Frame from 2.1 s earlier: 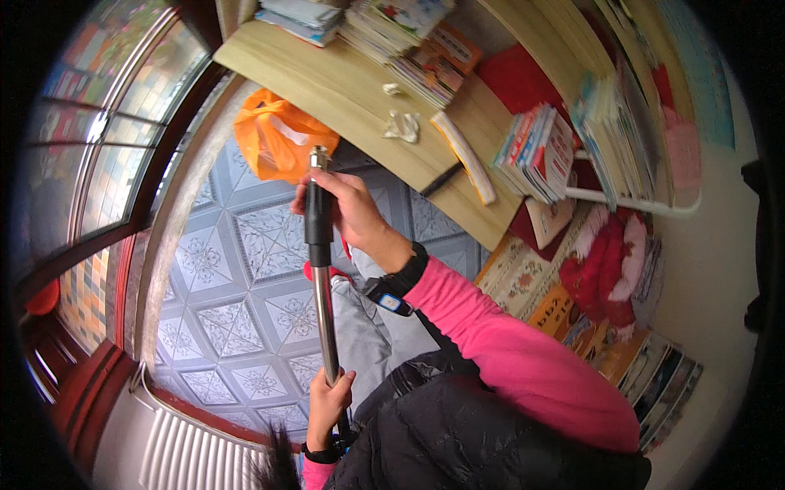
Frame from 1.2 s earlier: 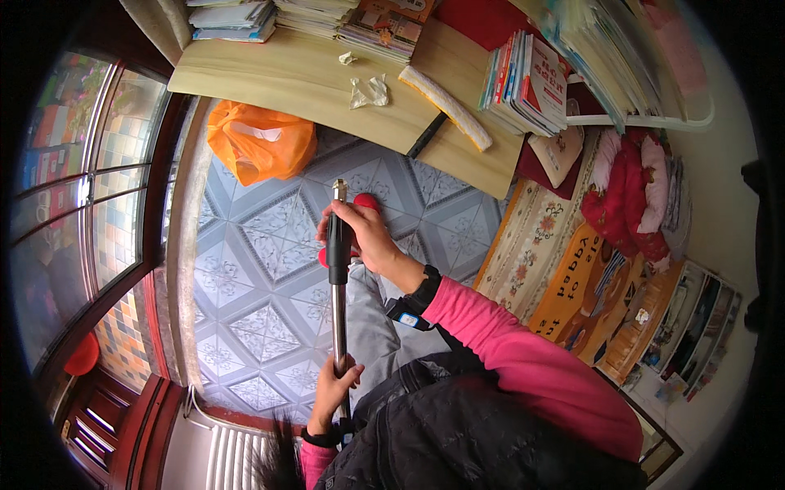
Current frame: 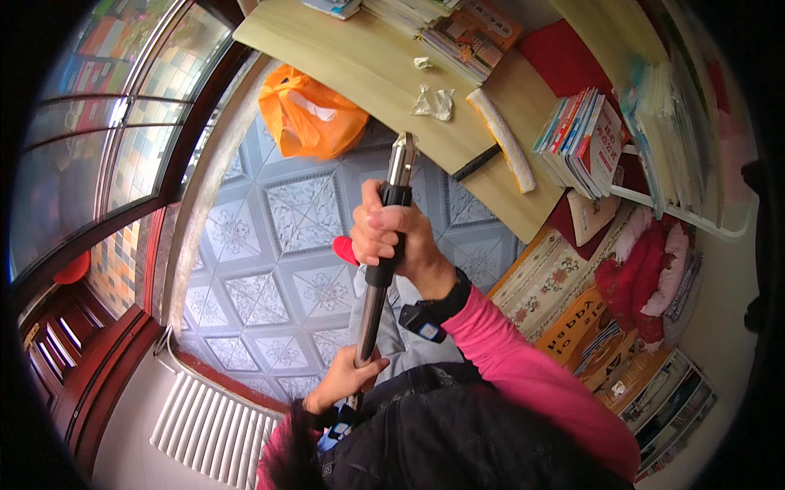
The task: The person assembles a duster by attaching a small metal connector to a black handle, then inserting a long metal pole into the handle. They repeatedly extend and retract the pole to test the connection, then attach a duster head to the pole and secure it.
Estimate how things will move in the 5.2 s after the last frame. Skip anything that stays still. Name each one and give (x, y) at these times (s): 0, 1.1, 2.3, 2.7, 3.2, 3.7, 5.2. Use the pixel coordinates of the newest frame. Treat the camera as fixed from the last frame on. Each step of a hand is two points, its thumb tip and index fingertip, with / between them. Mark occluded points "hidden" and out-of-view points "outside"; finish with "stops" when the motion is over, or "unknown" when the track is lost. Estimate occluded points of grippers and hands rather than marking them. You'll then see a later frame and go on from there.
metal telescopic pole with black collar: (374, 299) (334, 287) (325, 303) (326, 319) (323, 311) (331, 277) (350, 278)
left hand: (386, 363)/(374, 371) (347, 336)/(335, 340) (359, 368)/(347, 373) (369, 379)/(357, 385) (358, 364)/(350, 371) (346, 342)/(334, 338) (341, 364)/(334, 361)
right hand: (373, 219)/(383, 217) (311, 197)/(323, 197) (296, 212)/(309, 218) (282, 230)/(304, 234) (279, 219)/(297, 222) (316, 183)/(317, 192) (340, 192)/(351, 194)

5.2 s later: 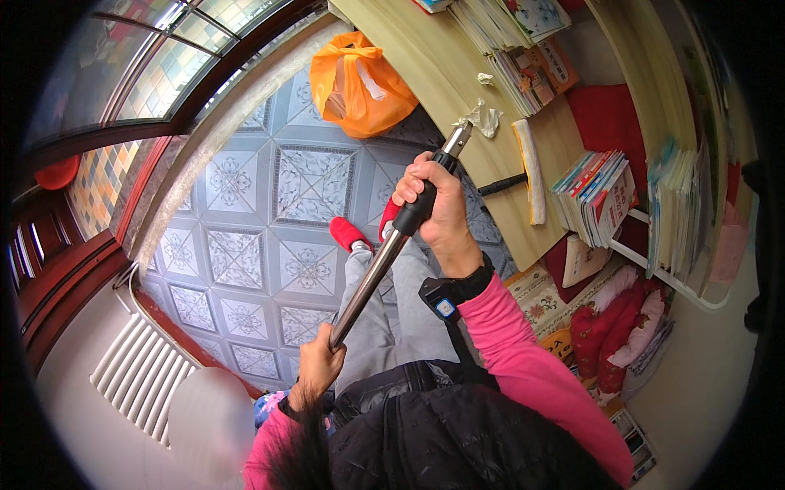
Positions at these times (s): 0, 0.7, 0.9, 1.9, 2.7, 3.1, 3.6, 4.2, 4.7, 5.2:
metal telescopic pole with black collar: (388, 254) (396, 262) (403, 258) (385, 240) (377, 242) (375, 247) (379, 249) stops
left hand: (338, 343)/(333, 338) (371, 371)/(363, 365) (376, 378)/(365, 372) (369, 375)/(357, 364) (369, 379)/(357, 368) stops
right hand: (418, 164)/(426, 170) (441, 165)/(444, 168) (450, 151)/(451, 153) (440, 116)/(387, 110) (423, 134)/(401, 116) (411, 146)/(397, 126) (432, 136)/(401, 121) (425, 143)/(407, 117) (409, 153)/(405, 118) (410, 160)/(404, 123)

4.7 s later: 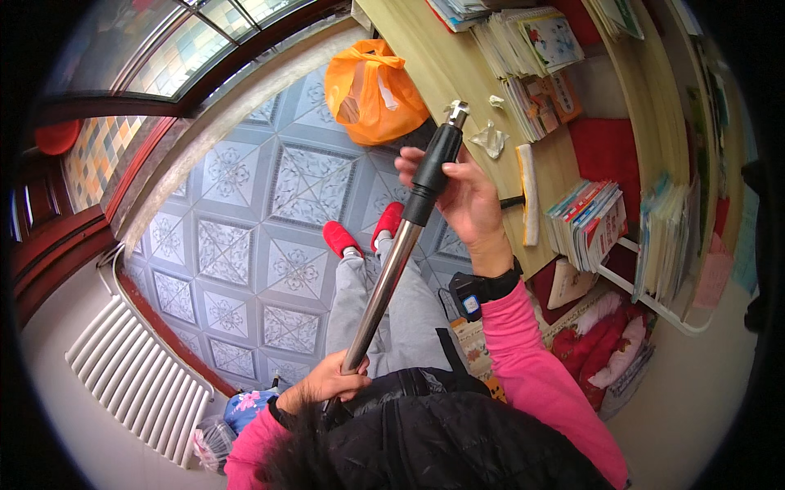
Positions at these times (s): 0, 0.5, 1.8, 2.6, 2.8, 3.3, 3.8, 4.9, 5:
metal telescopic pole with black collar: (399, 251) (397, 250) (396, 243) (401, 241) (392, 236) (403, 239) (397, 225) (389, 216) (387, 213)
left hand: (370, 384)/(359, 372) (370, 383)/(360, 370) (369, 381)/(358, 368) (366, 355)/(356, 349) (359, 341)/(347, 336) (365, 343)/(357, 338) (360, 326)/(348, 318) (345, 308)/(333, 307) (346, 309)/(335, 308)
right hand: (439, 161)/(434, 129) (438, 168)/(432, 133) (447, 144)/(421, 122) (455, 150)/(418, 139) (454, 149)/(417, 132) (459, 142)/(417, 129) (432, 138)/(417, 131) (441, 125)/(429, 115) (447, 125)/(427, 111)

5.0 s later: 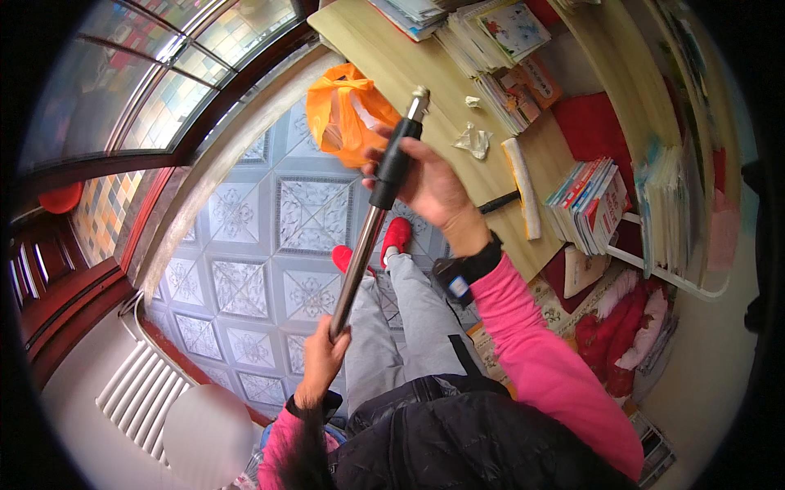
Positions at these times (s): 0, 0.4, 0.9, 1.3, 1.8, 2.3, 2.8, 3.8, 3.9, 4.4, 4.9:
metal telescopic pole with black collar: (369, 236) (375, 239) (373, 234) (379, 246) (382, 257) (384, 262) (371, 257) (390, 288) (399, 287) (386, 267) (386, 275)
left hand: (351, 330)/(340, 330) (344, 326)/(333, 324) (346, 322)/(334, 317) (369, 349)/(362, 350) (377, 361)/(368, 359) (370, 345)/(363, 345) (354, 336)/(344, 339) (396, 295)/(385, 301) (405, 290)/(392, 296) (408, 271)/(399, 263) (389, 260)/(394, 259)
right hand: (403, 144)/(386, 134) (391, 146)/(394, 146) (385, 143)/(383, 147) (402, 138)/(403, 150) (406, 148)/(406, 152) (390, 152)/(408, 164) (378, 147)/(386, 160) (391, 215)/(399, 233) (401, 209)/(408, 225) (496, 218)/(489, 224) (500, 195)/(495, 202)

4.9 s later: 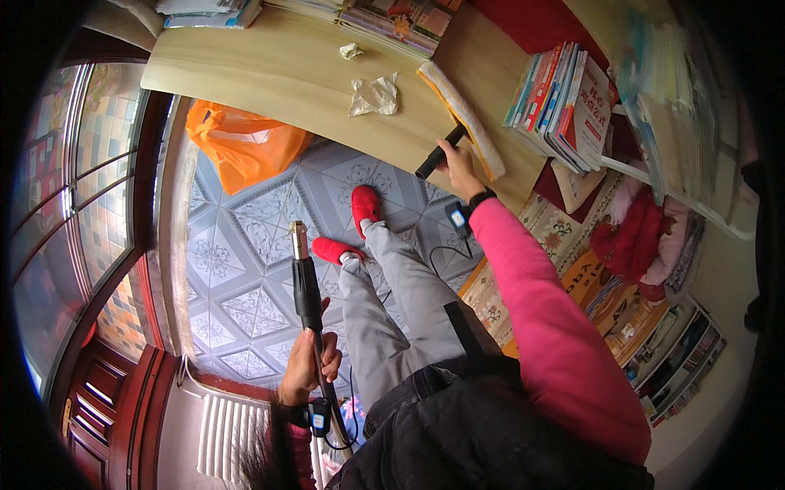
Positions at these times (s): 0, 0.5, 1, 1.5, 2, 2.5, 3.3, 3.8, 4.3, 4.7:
metal telescopic pole with black collar: (315, 336) (315, 445) outside outside outside outside outside outside (267, 487) outside
white and yellow duster head with black handle: (464, 124) (366, 191) outside outside outside outside outside outside hidden hidden
left hand: (307, 328)/(324, 304) (305, 462)/(321, 405) outside outside outside outside outside outside outside/(265, 477) outside
right hand: (440, 140)/(439, 148) (358, 290)/(350, 251) outside outside outside outside outside outside unknown

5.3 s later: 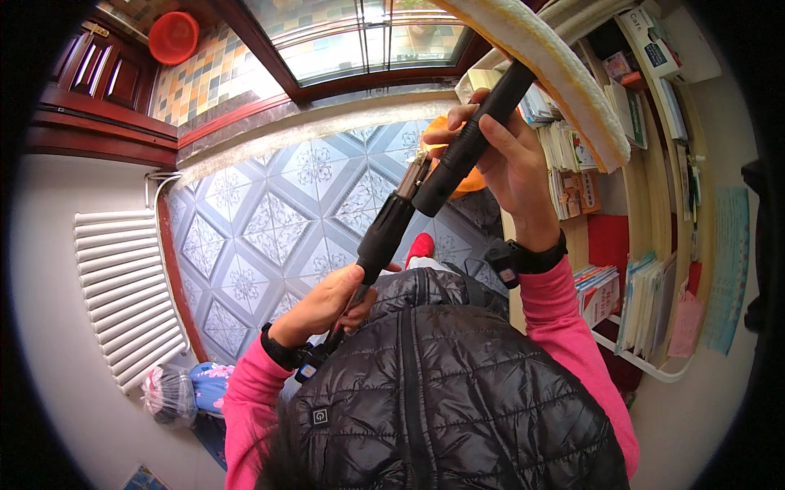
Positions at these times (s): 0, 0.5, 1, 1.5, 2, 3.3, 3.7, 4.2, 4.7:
metal telescopic pole with black collar: (367, 272) (370, 275) (372, 278) (372, 283) (372, 281) (368, 259) (369, 261) (370, 264) (372, 245)
white and yellow duster head with black handle: (524, 67) (527, 64) (537, 65) (540, 68) (534, 66) (571, 89) (584, 101) (587, 100) (607, 99)
left hand: (357, 263)/(396, 269) (361, 265)/(401, 275) (363, 269)/(402, 278) (367, 279)/(401, 282) (361, 276)/(399, 285) (371, 280)/(364, 261) (374, 284)/(366, 261) (378, 287)/(370, 271) (366, 266)/(364, 250)
right hand: (491, 115)/(475, 97) (492, 114)/(474, 92) (492, 119)/(476, 96) (498, 129)/(478, 102) (487, 129)/(473, 103) (503, 153)/(501, 113) (515, 170)/(518, 125) (515, 156)/(514, 125) (550, 124)/(544, 120)

